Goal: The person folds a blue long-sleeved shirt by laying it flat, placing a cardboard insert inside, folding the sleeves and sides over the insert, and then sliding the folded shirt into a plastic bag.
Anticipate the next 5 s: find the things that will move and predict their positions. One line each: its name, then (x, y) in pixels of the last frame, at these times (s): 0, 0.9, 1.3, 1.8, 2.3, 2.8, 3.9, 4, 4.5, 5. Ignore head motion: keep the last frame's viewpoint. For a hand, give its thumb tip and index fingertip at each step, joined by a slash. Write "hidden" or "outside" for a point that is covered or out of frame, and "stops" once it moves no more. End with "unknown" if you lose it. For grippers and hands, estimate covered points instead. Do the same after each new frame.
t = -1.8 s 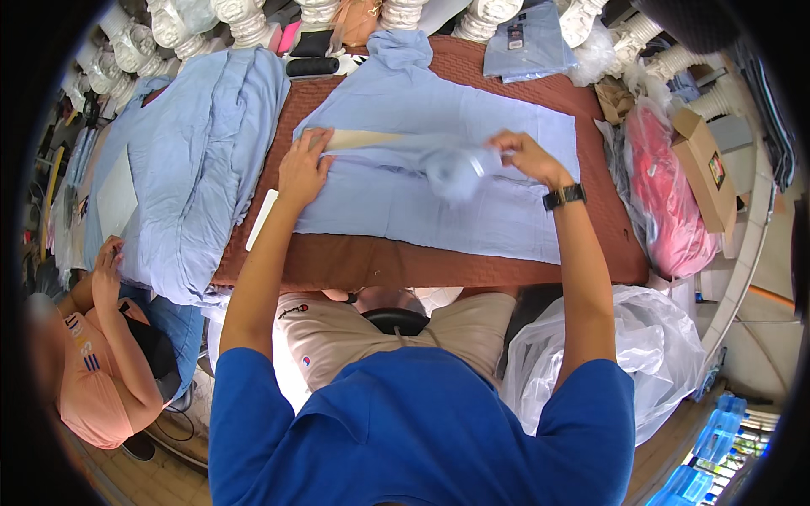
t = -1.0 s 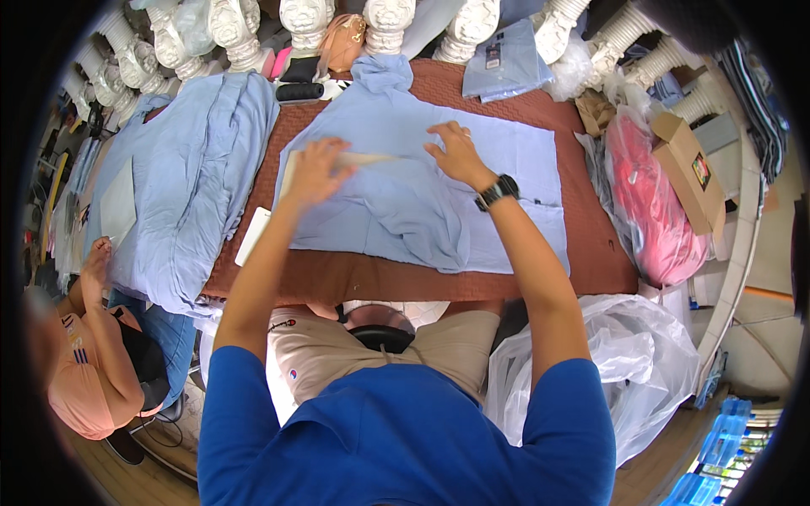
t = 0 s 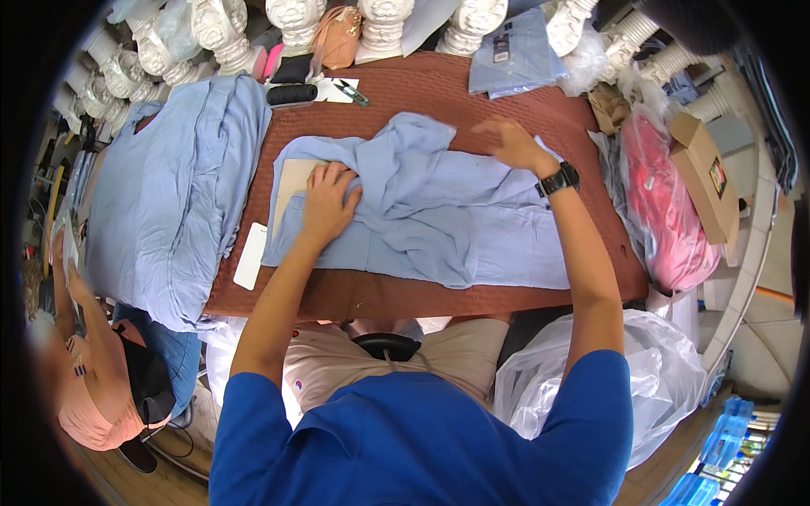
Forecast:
light blue long-sleeved shirt: (418, 215) (435, 222) (420, 220) (412, 223) (425, 220) stops
left hand: (356, 187)/(355, 171) (260, 162)/(238, 133) (242, 276)/(242, 257) (281, 161)/(271, 154) (339, 198)/(338, 167) (449, 232)/(453, 196) (455, 232)/(467, 231) (455, 238)/(464, 237) (452, 217)/(462, 210) (470, 265)/(485, 229)
right hand: (486, 156)/(471, 134) (588, 209)/(590, 197) (571, 235)/(573, 221) (563, 183)/(573, 182) (535, 206)/(554, 191) (472, 207)/(471, 201) (504, 232)/(506, 214) (522, 228)/(522, 212) (560, 240)/(560, 236) (555, 224)/(560, 204)

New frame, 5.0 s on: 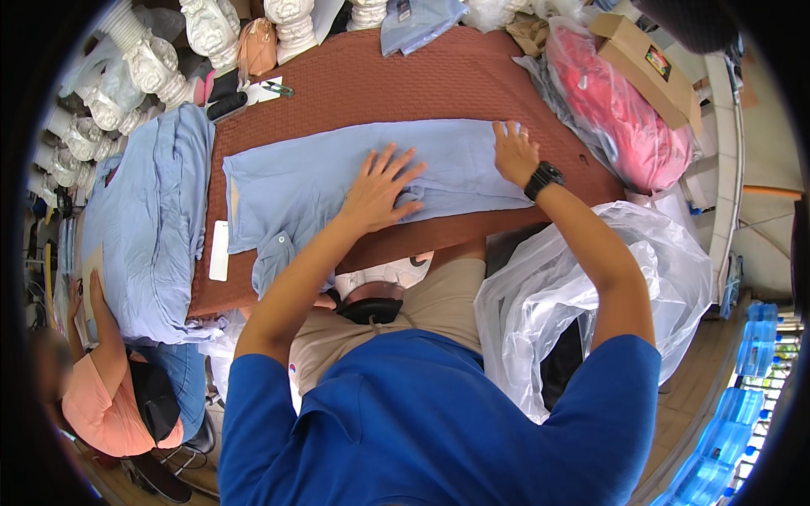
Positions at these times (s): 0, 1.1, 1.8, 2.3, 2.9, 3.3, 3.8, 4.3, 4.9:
light blue long-sleeved shirt: (377, 175) (383, 172) (355, 181) (365, 185) (369, 173) (377, 172) (380, 176) (381, 176) (356, 177)
left hand: (422, 203)/(426, 165) (394, 180)/(389, 147) (240, 158)/(239, 148) (276, 167)/(279, 150) (274, 146)/(292, 154) (296, 178)/(292, 171) (345, 184)/(337, 150) (441, 186)/(447, 153) (432, 157)/(417, 130)
right hand: (507, 150)/(507, 130) (457, 138)/(484, 119) (431, 133)/(449, 101) (318, 224)/(308, 183) (401, 96)/(411, 93) (432, 139)/(441, 124) (384, 155)/(393, 128) (511, 164)/(533, 160) (478, 128)/(486, 126)

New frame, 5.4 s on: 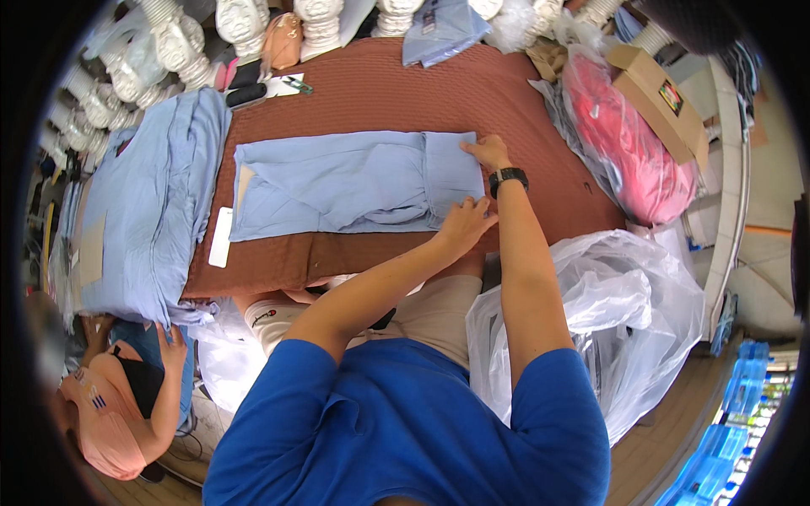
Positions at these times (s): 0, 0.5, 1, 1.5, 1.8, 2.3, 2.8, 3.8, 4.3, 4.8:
light blue long-sleeved shirt: (361, 183) (318, 181) (307, 185) (303, 186) (294, 183) (301, 187) (304, 185) (359, 170) (359, 196) (359, 190)
left hand: (480, 227)/(494, 209) (409, 172)/(386, 180) (268, 211)/(261, 213) (269, 214)/(268, 214) (268, 203)/(263, 198) (256, 223)/(254, 231) (252, 227)/(240, 227) (282, 98)/(289, 85) (349, 202)/(370, 187) (350, 247)/(361, 247)
right hand: (469, 145)/(478, 147) (393, 88)/(396, 79) (266, 155)/(269, 155) (274, 153)/(281, 145) (273, 133)/(281, 131) (264, 151)/(268, 140) (258, 148)/(261, 135) (426, 81)/(430, 73) (412, 171)/(416, 161) (394, 239)/(401, 236)

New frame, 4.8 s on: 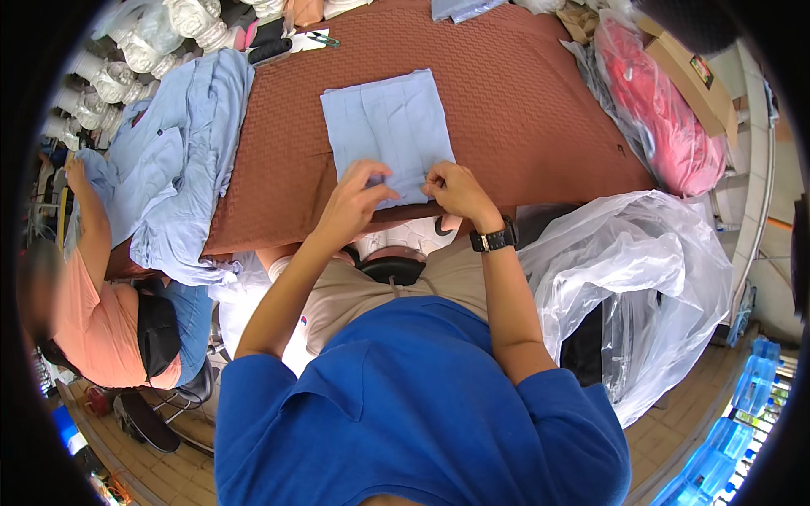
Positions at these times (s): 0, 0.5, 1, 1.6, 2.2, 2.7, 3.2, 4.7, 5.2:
light blue long-sleeved shirt: (390, 137) (390, 138) (389, 143) (393, 149) (393, 147) (391, 140) (395, 145) (386, 113) (386, 120)
clothing hang tag: hidden hidden hidden hidden hidden hidden hidden (384, 94) (399, 133)
left hand: (381, 195)/(393, 194) (387, 159)/(370, 152) (353, 141)/(324, 122) (350, 106)/(349, 94) (352, 103)/(349, 96) (356, 93)/(353, 96) (351, 97)/(344, 100) (329, 165)/(341, 154) (363, 134)/(366, 115)
right hand: (426, 188)/(432, 186) (416, 178)/(428, 182) (426, 158)/(439, 158) (419, 90)/(426, 78) (416, 90)/(414, 77) (401, 78)/(406, 81) (424, 86)/(432, 89) (441, 162)/(443, 145) (409, 126)/(409, 110)

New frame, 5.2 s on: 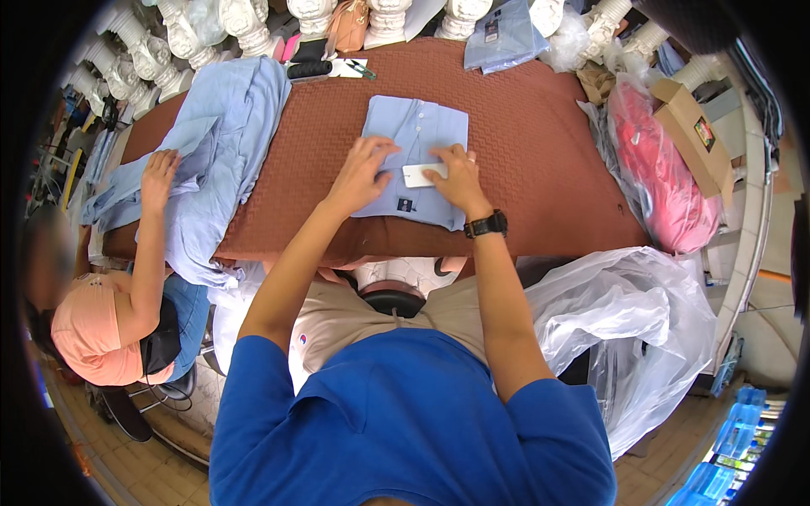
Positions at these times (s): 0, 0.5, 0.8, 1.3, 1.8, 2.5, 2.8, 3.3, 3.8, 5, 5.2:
clothing hang tag: (424, 175) (443, 192) (443, 192) (443, 192) (448, 194) (413, 147) (397, 146) stops
green thread snips: (361, 70) (361, 70) (361, 70) (361, 70) (361, 70) (361, 70) (361, 70) (361, 70) (362, 67) (440, 112) (435, 114)
left hand: (388, 169)/(394, 152) (417, 104)/(409, 94) (405, 101)/(395, 102) (406, 97)/(393, 90) (404, 192)/(406, 168) (414, 159)/(402, 128) (409, 162)/(393, 134) (412, 115)/(421, 108) (412, 117)/(414, 111) stops
right hand: (431, 169)/(433, 153) (439, 110)/(440, 99) (422, 112)/(425, 107) (445, 114)/(451, 107) (464, 204)/(474, 196) (434, 164)/(436, 162) (482, 165)/(487, 167) (435, 119)/(442, 101) (363, 77)/(368, 71) (433, 119)/(438, 116) (433, 121)/(438, 118)

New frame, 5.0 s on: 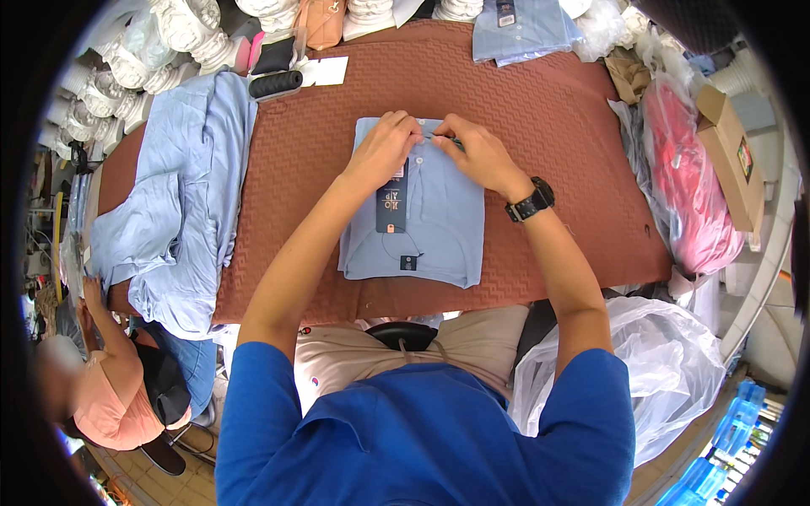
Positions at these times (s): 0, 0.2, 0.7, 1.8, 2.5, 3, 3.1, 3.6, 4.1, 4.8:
green thread snips: (447, 139) (441, 141) (439, 140) (320, 91) stops
clear plastic shirt bag: hidden hidden hidden hidden hidden hidden hidden (616, 412) (574, 434) (446, 265)
left hand: (418, 137)/(415, 133) (418, 135)/(415, 133) (418, 136)/(414, 135) (296, 160)/(284, 156) (362, 128)/(344, 106) (431, 278)/(445, 247) (436, 286)/(448, 255) (489, 343)/(502, 327) (526, 432)/(540, 417) (396, 218)/(394, 214)
right hand: (438, 142)/(444, 135) (438, 144)/(443, 138) (433, 142)/(439, 138) (346, 75)/(345, 57) (468, 216)/(478, 189) (504, 310)/(514, 292) (578, 361)/(589, 350) (608, 394)/(633, 387) (627, 392)/(623, 383) (470, 218)/(489, 196)

